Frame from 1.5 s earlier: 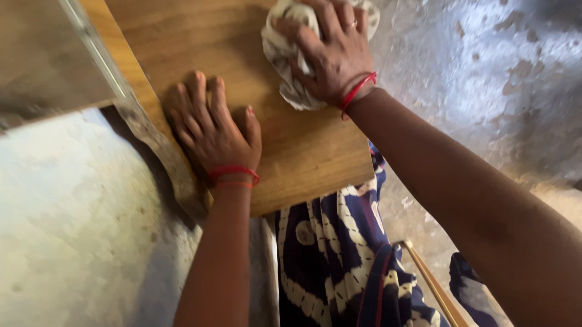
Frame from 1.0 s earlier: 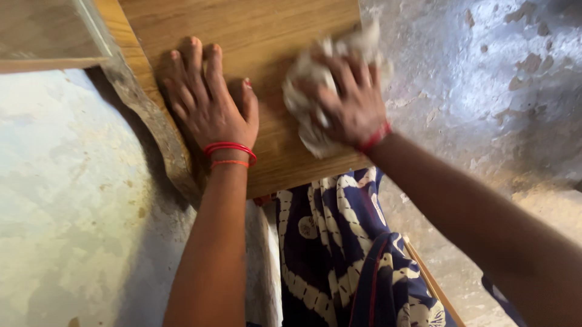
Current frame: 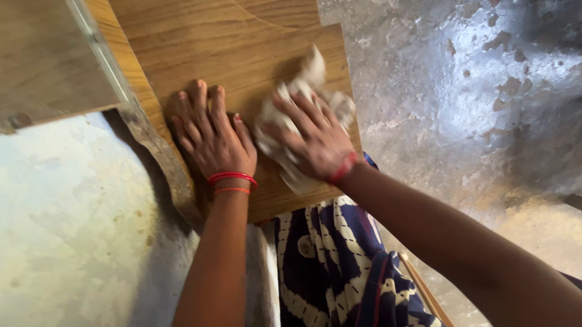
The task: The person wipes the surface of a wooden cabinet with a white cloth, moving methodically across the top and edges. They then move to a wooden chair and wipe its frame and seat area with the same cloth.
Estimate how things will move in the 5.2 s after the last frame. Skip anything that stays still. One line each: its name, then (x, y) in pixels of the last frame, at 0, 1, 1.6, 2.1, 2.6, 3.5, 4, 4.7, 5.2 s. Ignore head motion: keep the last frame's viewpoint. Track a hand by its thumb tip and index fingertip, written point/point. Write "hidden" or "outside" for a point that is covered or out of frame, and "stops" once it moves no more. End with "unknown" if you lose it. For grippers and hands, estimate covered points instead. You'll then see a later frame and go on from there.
white cloth: (298, 120) (308, 114) (256, 57) (321, 155) (411, 138) hidden hidden outside (150, 121)
left hand: (236, 118)/(217, 88) (235, 119)/(218, 90) (247, 120)/(209, 89) (276, 129)/(242, 101) (385, 87)/(366, 64) unknown
right hand: (278, 153)/(267, 124) (312, 133)/(299, 107) (244, 87)/(223, 49) (305, 168)/(291, 152) (439, 151)/(413, 112) unknown

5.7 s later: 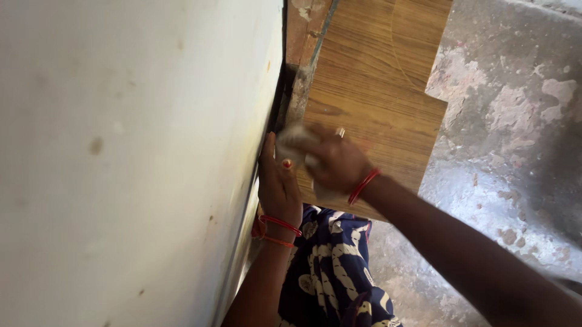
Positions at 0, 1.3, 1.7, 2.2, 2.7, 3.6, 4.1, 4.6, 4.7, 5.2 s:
white cloth: (298, 147) (330, 108) (350, 182) (416, 108) (420, 161) (487, 273) outside outside outside hidden
left hand: (285, 161)/(269, 135) (311, 162)/(287, 133) (345, 178)/(331, 143) (347, 199)/(332, 157) (347, 198)/(331, 158) (440, 280)/(408, 231) outside outside outside unknown
right hand: (306, 156)/(288, 131) (319, 127)/(315, 89) (335, 210)/(322, 185) (401, 126)/(407, 91) (401, 175)/(422, 145) (474, 282)/(491, 254) outside outside outside unknown

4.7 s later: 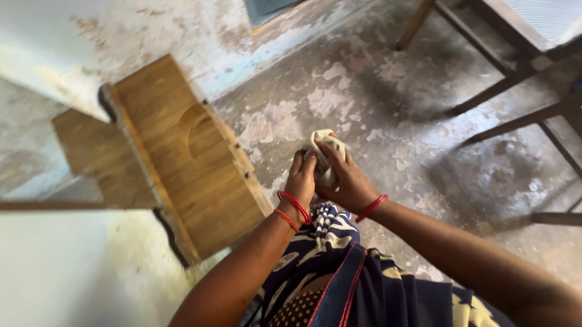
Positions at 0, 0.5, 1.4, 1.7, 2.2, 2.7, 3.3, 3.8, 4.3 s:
white cloth: (326, 154) (407, 82) (535, 12) outside outside outside outside outside outside
left hand: (311, 154)/(317, 147) (402, 109)/(394, 66) (514, 7)/(515, 12) outside outside outside outside outside outside
right hand: (316, 191)/(319, 140) (397, 92)/(415, 64) (545, 7)/outside outside outside outside outside outside outside

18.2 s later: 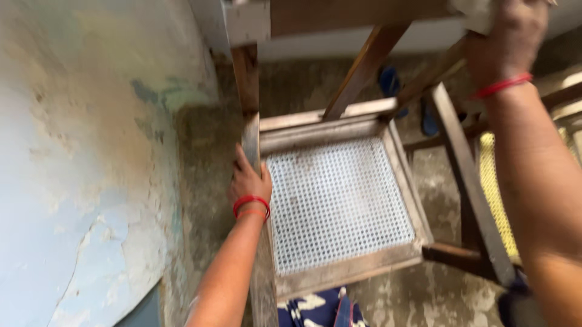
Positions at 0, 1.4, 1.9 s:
white cloth: (482, 11) hidden (425, 15)
left hand: (264, 164)/(234, 144) (335, 95)/(339, 51) (321, 42)/outside

